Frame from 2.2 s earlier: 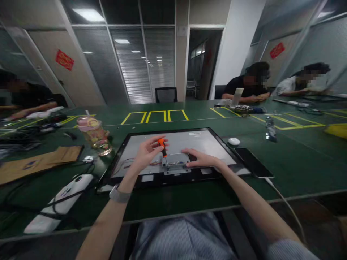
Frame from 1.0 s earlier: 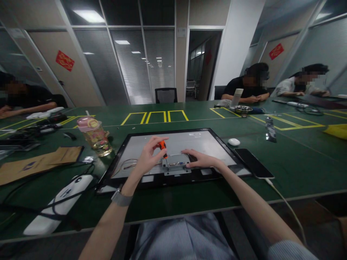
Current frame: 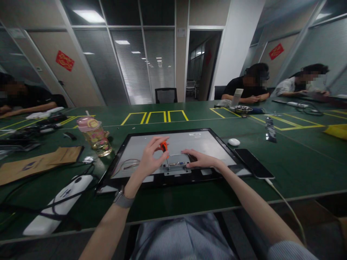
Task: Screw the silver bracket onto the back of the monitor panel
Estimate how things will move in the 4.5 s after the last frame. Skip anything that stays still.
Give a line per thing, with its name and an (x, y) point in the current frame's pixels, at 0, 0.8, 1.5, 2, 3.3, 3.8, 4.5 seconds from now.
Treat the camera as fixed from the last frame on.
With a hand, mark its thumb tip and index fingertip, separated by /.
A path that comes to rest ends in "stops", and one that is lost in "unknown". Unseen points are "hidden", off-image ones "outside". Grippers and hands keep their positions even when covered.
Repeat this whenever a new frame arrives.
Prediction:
orange and black screwdriver: (165, 152) (165, 152) (165, 153) (166, 152) (166, 151) (163, 147) (173, 151)
left hand: (168, 152)/(169, 140) (167, 151)/(167, 138) (167, 153)/(170, 142) (166, 153)/(169, 142) (167, 152)/(167, 137) (164, 146)/(158, 135) (173, 150)/(167, 140)

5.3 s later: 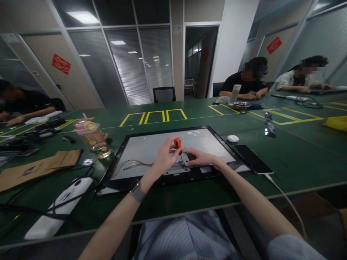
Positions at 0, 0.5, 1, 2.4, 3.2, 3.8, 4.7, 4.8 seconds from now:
left hand: (181, 149)/(180, 137) (188, 147)/(189, 140) (185, 148)/(189, 138) (185, 151)/(188, 135) (183, 148)/(186, 135) (183, 148)/(187, 137) (183, 148)/(184, 135) (182, 148)/(184, 135)

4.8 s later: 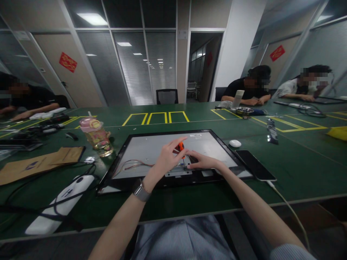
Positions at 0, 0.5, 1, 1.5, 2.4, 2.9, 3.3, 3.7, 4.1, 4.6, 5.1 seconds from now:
orange and black screwdriver: (182, 152) (184, 151) (184, 152) (152, 140) (140, 149) stops
silver metal bracket: (178, 167) (178, 167) (178, 167) (176, 165) (178, 164) (176, 160) (175, 156) (174, 156) (176, 158) (177, 164) (178, 165)
left hand: (185, 151)/(187, 137) (184, 151)/(187, 137) (185, 149)/(187, 139) (152, 142)/(157, 135) (165, 171)/(167, 158) (164, 166)/(166, 153) (165, 161)/(166, 150) (165, 161)/(166, 150) (164, 163)/(165, 151) (164, 170)/(166, 156) (165, 171)/(166, 157)
right hand: (188, 168)/(182, 153) (188, 168)/(182, 153) (188, 168)/(181, 154) (188, 168)/(182, 153) (189, 170)/(184, 154) (188, 164)/(183, 151) (185, 159)/(182, 147) (185, 158)/(182, 147) (188, 161)/(184, 148) (191, 169)/(185, 153) (190, 169)/(185, 155)

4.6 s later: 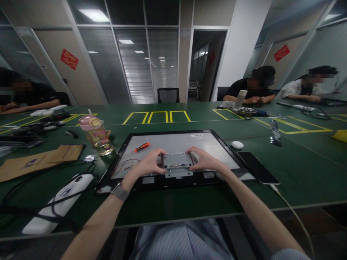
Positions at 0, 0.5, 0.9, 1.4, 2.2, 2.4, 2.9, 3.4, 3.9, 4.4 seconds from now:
orange and black screwdriver: (140, 148) (140, 148) (140, 148) (140, 148) (177, 145) (189, 141) (194, 149) (193, 148) (191, 150) (191, 153)
left hand: (164, 171)/(166, 156) (165, 171)/(167, 157) (165, 172)/(167, 158) (142, 149)/(141, 146) (173, 151)/(175, 156) (166, 152)/(168, 149) (165, 171)/(169, 156) (165, 169)/(168, 156) (167, 170)/(169, 156) (168, 170)/(170, 156)
right hand: (191, 170)/(186, 154) (191, 170)/(186, 155) (191, 170)/(185, 156) (194, 166)/(187, 153) (184, 140)/(180, 137) (197, 132)/(193, 129) (197, 138)/(195, 135) (194, 140)/(192, 137) (193, 146)/(191, 141) (190, 150)/(189, 143)

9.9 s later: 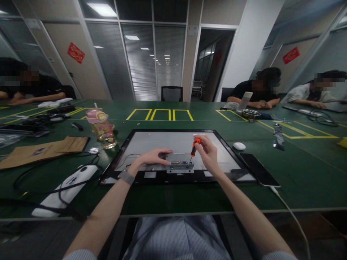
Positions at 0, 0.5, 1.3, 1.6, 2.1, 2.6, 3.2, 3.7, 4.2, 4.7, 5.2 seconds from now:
right hand: (198, 144)/(195, 137) (199, 143)/(196, 137) (196, 144)/(195, 139) (200, 142)/(195, 136) (200, 141)/(195, 136) (201, 140)/(196, 139) (202, 140)/(197, 141) (200, 140)/(194, 138) (203, 138)/(197, 139) (202, 139)/(197, 138) (200, 141)/(194, 136)

